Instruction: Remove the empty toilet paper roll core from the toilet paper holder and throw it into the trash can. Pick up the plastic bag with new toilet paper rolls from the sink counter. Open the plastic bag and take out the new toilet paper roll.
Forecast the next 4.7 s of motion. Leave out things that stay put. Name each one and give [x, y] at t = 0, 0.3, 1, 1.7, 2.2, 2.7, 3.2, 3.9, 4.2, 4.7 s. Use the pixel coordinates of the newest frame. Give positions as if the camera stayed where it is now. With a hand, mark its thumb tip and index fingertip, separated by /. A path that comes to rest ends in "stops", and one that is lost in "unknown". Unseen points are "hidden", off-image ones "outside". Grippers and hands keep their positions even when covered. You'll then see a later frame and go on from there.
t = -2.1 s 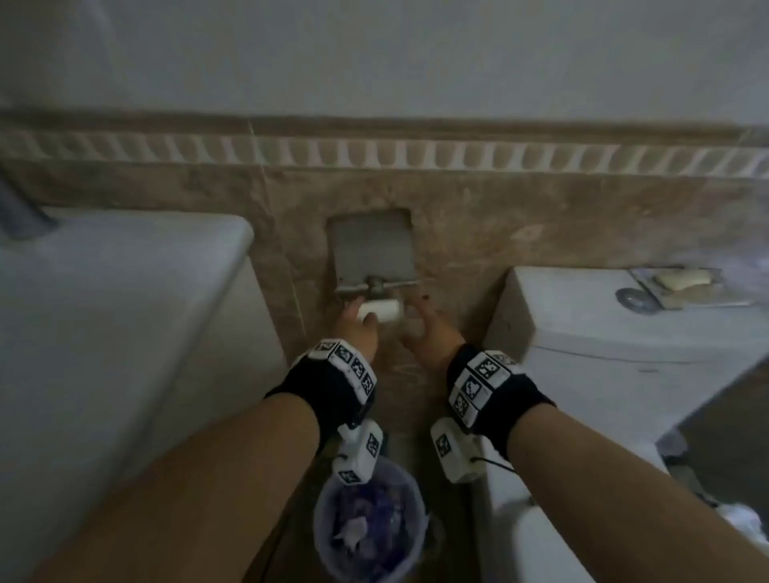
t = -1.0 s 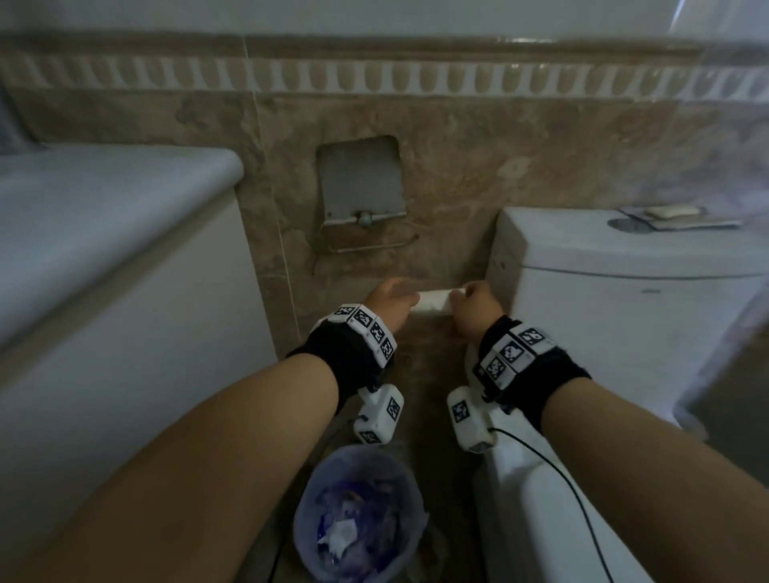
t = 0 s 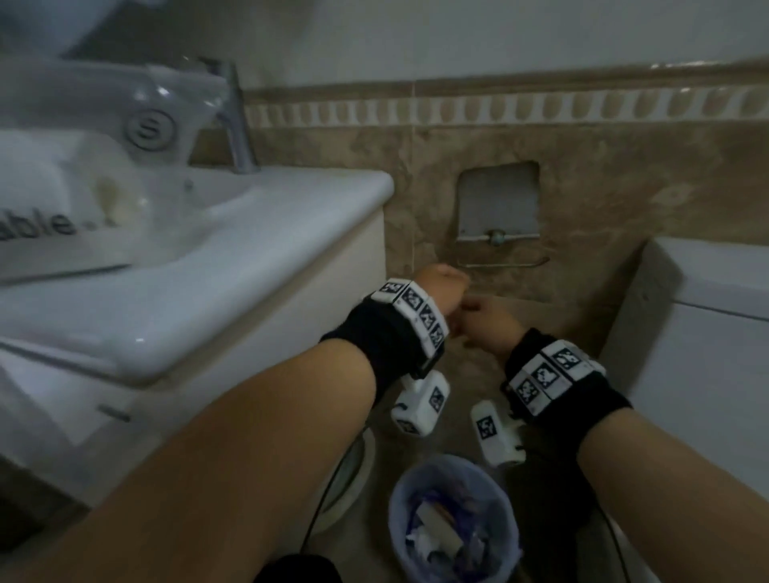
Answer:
clear plastic zip bag: [102, 168] [102, 168] outside [511, 282] [490, 412] [482, 422] [484, 439] [478, 438] [476, 433] [482, 425]
full white toilet paper roll: [66, 198] [66, 198] [31, 191] [491, 312] [478, 431] [452, 433] [470, 464] [466, 464] [474, 466] [473, 445]
left hand: [461, 284]/[466, 285] [443, 138]/[442, 155] [313, 39]/[322, 54] [457, 258]/[393, 266] [442, 379]/[442, 396] [426, 385]/[414, 367] [454, 394]/[452, 385] [491, 387]/[497, 380] [479, 386]/[485, 379] [463, 389]/[470, 394]

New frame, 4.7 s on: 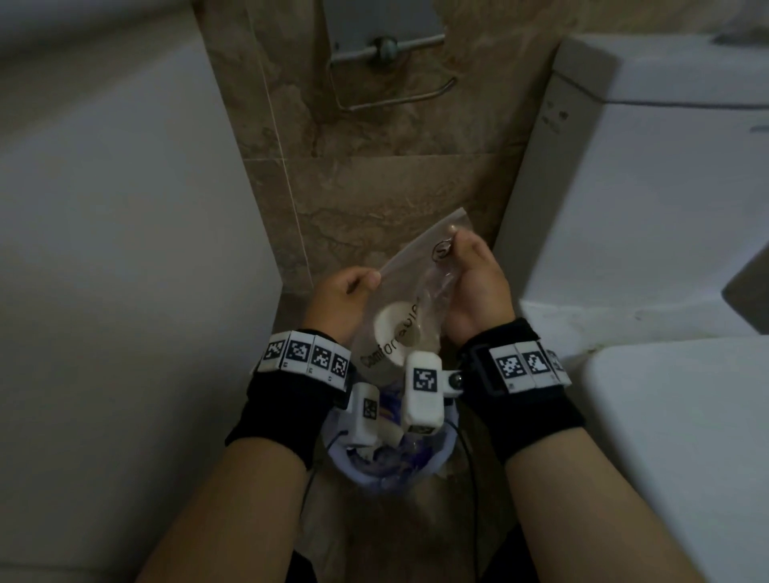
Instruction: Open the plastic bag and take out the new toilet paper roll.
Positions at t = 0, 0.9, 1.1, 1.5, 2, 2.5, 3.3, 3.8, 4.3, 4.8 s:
clear plastic zip bag: [406, 307] [405, 291] [403, 291] [394, 294] [372, 315] [368, 315] [363, 300] [372, 302] [372, 296] [382, 289]
full white toilet paper roll: [399, 333] [388, 315] [386, 312] [355, 308] [357, 317] [358, 315] [359, 308] [370, 309] [382, 284] [402, 272]
left hand: [375, 272]/[384, 276] [324, 278]/[331, 284] [304, 278]/[318, 283] [295, 256]/[307, 259] [300, 256]/[311, 260] [299, 254]/[308, 258] [312, 243]/[326, 253] [325, 241]/[340, 251] [305, 247]/[312, 247] [357, 245]/[357, 242]
right hand: [452, 238]/[443, 238] [470, 241]/[468, 238] [483, 241]/[480, 239] [462, 242]/[517, 229] [401, 278]/[392, 291] [378, 298]/[376, 296] [390, 286]/[383, 308] [384, 295]/[418, 252] [403, 265]/[423, 234] [425, 247]/[432, 233]

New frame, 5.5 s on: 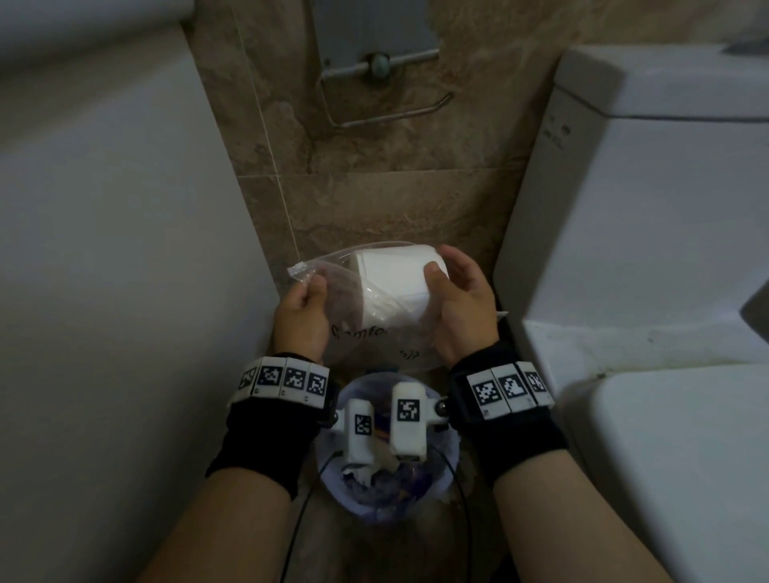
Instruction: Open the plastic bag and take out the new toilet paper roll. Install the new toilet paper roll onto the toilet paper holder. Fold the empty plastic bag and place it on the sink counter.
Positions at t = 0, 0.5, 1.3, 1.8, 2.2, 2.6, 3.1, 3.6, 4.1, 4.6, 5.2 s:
clear plastic zip bag: [367, 316] [358, 312] [341, 258] [370, 193] [363, 186] [363, 201] [358, 196] [348, 244] [375, 323] [377, 333] [384, 322]
full white toilet paper roll: [399, 286] [407, 273] [453, 196] [503, 126] [498, 101] [501, 94] [419, 112] [376, 131] stops
left hand: [317, 275]/[328, 275] [327, 280]/[345, 278] [276, 248]/[292, 240] [306, 159]/[320, 154] [294, 150]/[311, 144] [299, 172]/[316, 167] [299, 157]/[313, 153] [288, 208]/[303, 203] [354, 275]/[367, 269] [350, 262]/[349, 251] [346, 284]/[360, 294]
right hand: [424, 268]/[436, 249] [448, 261]/[457, 245] [493, 191]/[502, 179] [549, 100]/[557, 90] [541, 67]/[543, 55] [542, 59]/[548, 43] [457, 84]/[455, 71] [422, 178]/[432, 155] [374, 289]/[380, 263] [398, 292]/[392, 284] [410, 282]/[405, 274]

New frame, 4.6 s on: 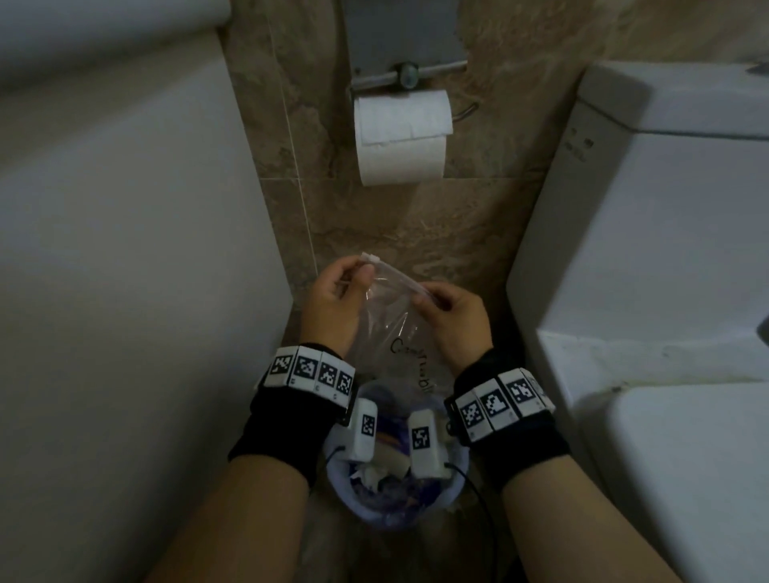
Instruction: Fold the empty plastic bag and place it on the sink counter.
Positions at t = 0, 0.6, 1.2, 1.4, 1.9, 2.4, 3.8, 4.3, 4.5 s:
clear plastic zip bag: [394, 337] [401, 326] [395, 353] [399, 356] [393, 345] [374, 329] [383, 315] [384, 306] [399, 288]
left hand: [371, 265]/[371, 255] [364, 287]/[378, 297] [387, 290]/[397, 281] [394, 286]/[391, 275] [360, 268]/[363, 273] [286, 264]/[287, 270] [300, 280]/[297, 268] [318, 281]/[293, 258] [336, 278]/[319, 250]
right hand: [416, 297]/[410, 289] [428, 287]/[424, 279] [396, 295]/[397, 281] [400, 289]/[398, 281] [409, 294]/[406, 296] [437, 306]/[433, 315] [454, 319]/[482, 275] [461, 295]/[474, 269] [478, 276]/[483, 249]

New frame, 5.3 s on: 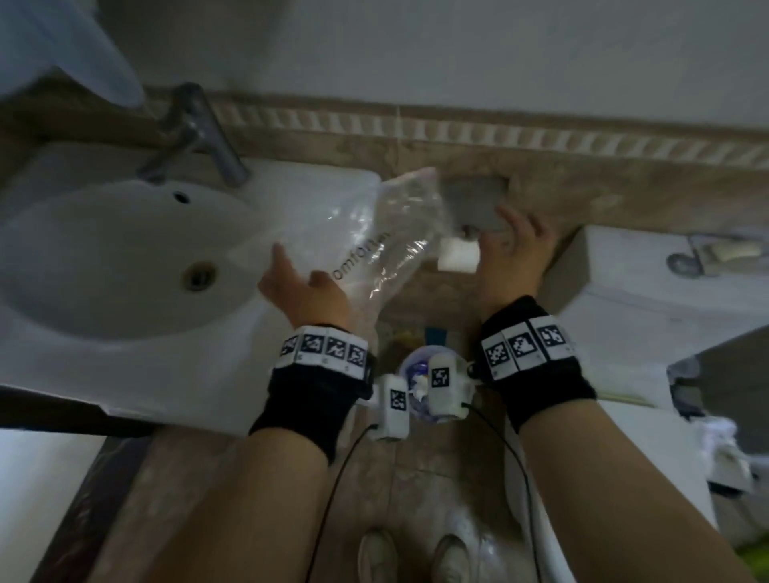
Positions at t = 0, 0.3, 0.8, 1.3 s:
clear plastic zip bag: [361, 246] [268, 282] [284, 276] [295, 278]
left hand: [314, 281]/[276, 252] [262, 326]/[184, 309] [305, 330]/[261, 309] [270, 332]/[215, 279]
right hand: [485, 232]/[487, 213] [285, 270]/[289, 278] [300, 275]/[314, 250] [336, 275]/[339, 261]

